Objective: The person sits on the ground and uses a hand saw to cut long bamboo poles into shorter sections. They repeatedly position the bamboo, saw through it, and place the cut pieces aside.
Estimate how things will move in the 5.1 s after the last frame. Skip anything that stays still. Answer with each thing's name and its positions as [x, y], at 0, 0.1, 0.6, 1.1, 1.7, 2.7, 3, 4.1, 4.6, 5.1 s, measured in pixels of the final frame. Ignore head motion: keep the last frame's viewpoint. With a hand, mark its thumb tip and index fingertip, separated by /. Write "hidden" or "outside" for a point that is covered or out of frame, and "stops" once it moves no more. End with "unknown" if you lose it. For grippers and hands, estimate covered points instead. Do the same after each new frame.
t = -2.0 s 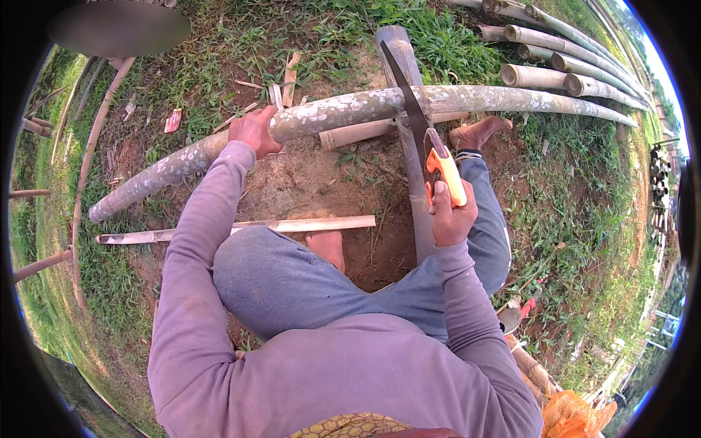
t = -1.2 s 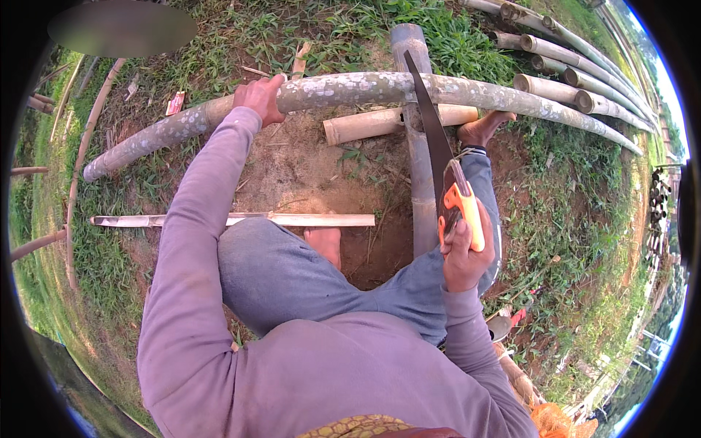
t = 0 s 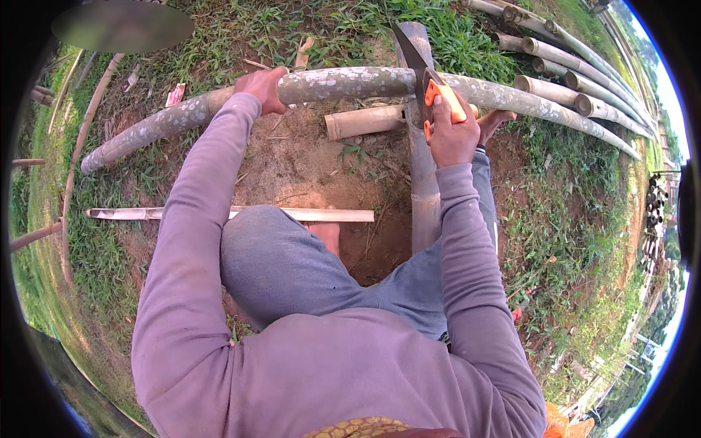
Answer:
hand saw with orange handle: [427, 82] [424, 96] [422, 90] [415, 85] [424, 123] [419, 111] [422, 118] [422, 86] [423, 90] [419, 95]
long mottled bamboo pole: [466, 90] [454, 87] [462, 87] [460, 83] [446, 85] [448, 83] [449, 86] [458, 87] [461, 89] [453, 86]
right hand: [437, 110]/[444, 100] [436, 137]/[445, 130] [426, 128]/[429, 133] [426, 123]/[431, 128] [436, 165]/[436, 170] [430, 155]/[431, 158] [434, 165]/[434, 169] [431, 112]/[430, 122] [429, 129]/[428, 137] [424, 137]/[427, 142]

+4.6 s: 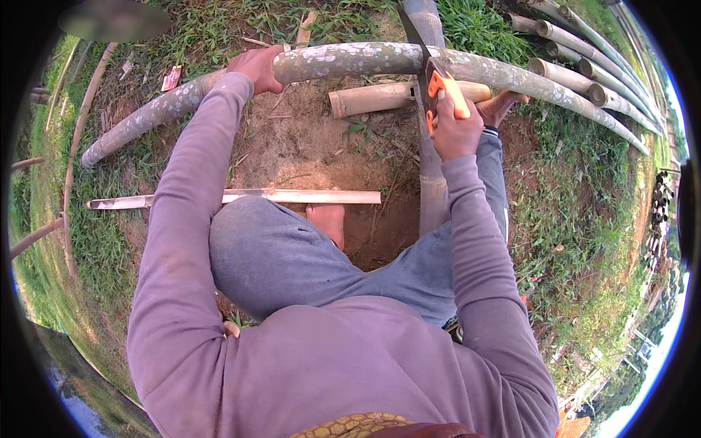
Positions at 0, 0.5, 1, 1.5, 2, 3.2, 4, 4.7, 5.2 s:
hand saw with orange handle: [430, 68] [427, 73] [425, 77] [428, 89] [428, 96] [435, 131] [424, 100] [377, 190] [377, 190]
long mottled bamboo pole: [471, 67] [462, 64] [458, 62] [454, 61] [456, 62] [462, 63] [473, 66] [493, 86] [493, 86]
short mottled bamboo section: hidden hidden hidden hidden hidden hidden hidden [216, 198] [178, 213]
left hand: [272, 90]/[275, 55] [271, 90]/[274, 57] [270, 91]/[273, 58] [269, 92]/[271, 61] [268, 92]/[272, 59] [264, 88]/[269, 54] [267, 93]/[271, 59] [213, 175]/[181, 176] [172, 205]/[180, 199]
right hand: [437, 109]/[437, 117] [433, 117]/[435, 122] [432, 124]/[434, 127] [432, 139]/[434, 143] [430, 143]/[432, 146] [426, 173]/[434, 172] [418, 131]/[425, 137] [407, 170]/[401, 164] [407, 106]/[387, 109]

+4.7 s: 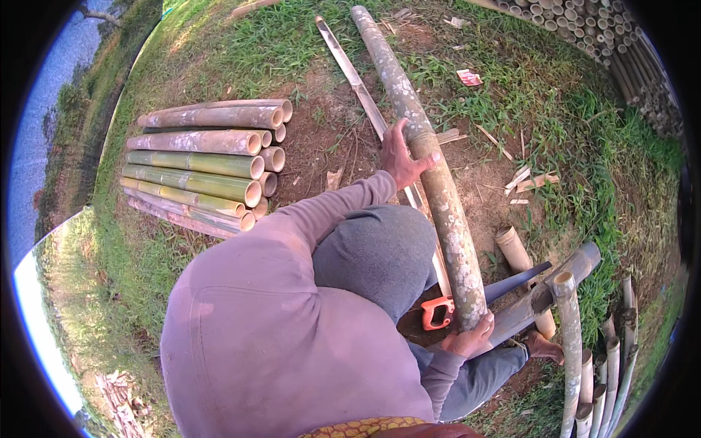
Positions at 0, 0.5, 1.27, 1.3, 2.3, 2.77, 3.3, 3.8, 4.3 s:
long mottled bamboo pole: [571, 345] [571, 345] [571, 345] [571, 345] [571, 345] [571, 393] [569, 341] [546, 260] [519, 223]
short mottled bamboo section: [433, 175] [390, 133] [190, 176] [185, 178] hidden hidden hidden hidden [195, 164]
thin split bamboo strip: [375, 115] [375, 115] [375, 115] [375, 115] [375, 115] [375, 115] [375, 115] [375, 115] [397, 158]
left hand: [440, 162]/[427, 129] [408, 129]/[402, 130] [222, 145]/[195, 145] [236, 148]/[209, 142] [495, 238]/[519, 208] [541, 294]/[568, 284] [424, 77]/[464, 62] [430, 111]/[429, 118] [421, 206]/[432, 186]
right hand: [494, 317]/[489, 310] [534, 295]/[523, 280] [495, 266]/[494, 264] [494, 273]/[493, 272] [424, 296]/[433, 298] [436, 299]/[444, 297] [558, 389]/[558, 362] [525, 205]/[513, 194] [429, 278]/[446, 270]

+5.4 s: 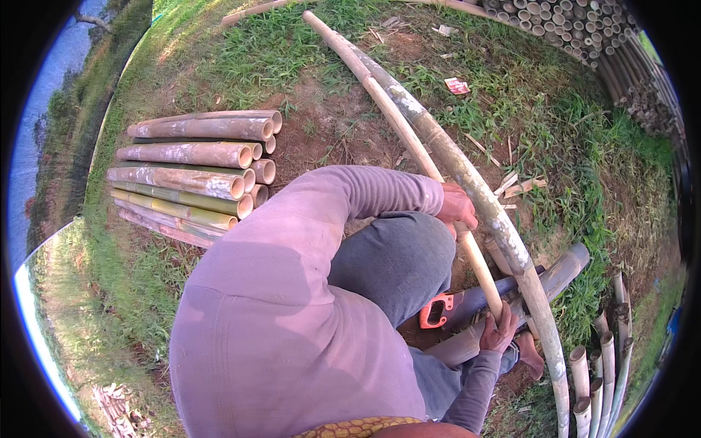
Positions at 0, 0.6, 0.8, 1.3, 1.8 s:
hand saw with orange handle: [469, 300] [469, 300] [469, 300] [469, 300] [459, 313]
long mottled bamboo pole: [491, 214] [491, 214] [491, 214] [491, 214] [545, 317]
thin split bamboo strip: [419, 153] [446, 167] [460, 176] [494, 207] [506, 224]
left hand: [448, 237]/[463, 226] [466, 230]/[480, 218] [472, 228]/[491, 214] [498, 264]/[524, 243] [514, 266]/[527, 260]
right hand: [488, 315]/[504, 301] [504, 303]/[518, 291] [514, 297]/[528, 284] [451, 305]/[463, 301] [407, 340]/[418, 337]

